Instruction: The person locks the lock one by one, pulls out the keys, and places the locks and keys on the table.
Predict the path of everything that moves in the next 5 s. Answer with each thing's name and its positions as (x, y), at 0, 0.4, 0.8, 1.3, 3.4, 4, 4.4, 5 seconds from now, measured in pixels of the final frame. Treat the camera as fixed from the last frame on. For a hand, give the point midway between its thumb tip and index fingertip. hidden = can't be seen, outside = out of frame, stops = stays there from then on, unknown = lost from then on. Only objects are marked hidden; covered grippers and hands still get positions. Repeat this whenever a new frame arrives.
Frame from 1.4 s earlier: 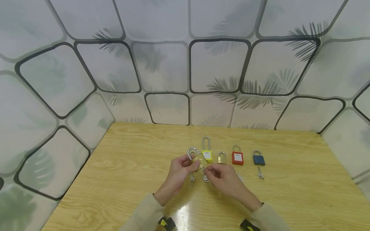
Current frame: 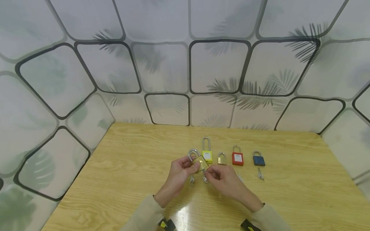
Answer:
large brass padlock: (199, 161) (199, 161) (199, 160) (176, 144) (157, 147) (161, 148) (167, 150) (175, 153)
silver key with ring: (205, 172) (205, 172) (206, 171) (211, 172) hidden hidden (172, 177) (172, 177)
left hand: (199, 162) (199, 161) (199, 161) (178, 146) (158, 147) (161, 148) (168, 149) (176, 152)

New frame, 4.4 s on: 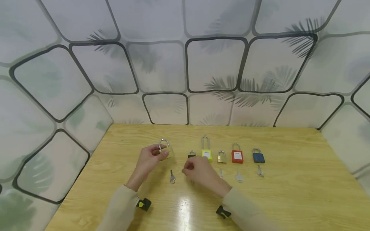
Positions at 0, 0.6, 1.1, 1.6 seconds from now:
large brass padlock: (166, 150) (174, 152) (175, 153) (177, 155)
left hand: (167, 149) (175, 151) (176, 153) (175, 154)
right hand: (184, 170) (233, 149) (243, 152) (247, 155)

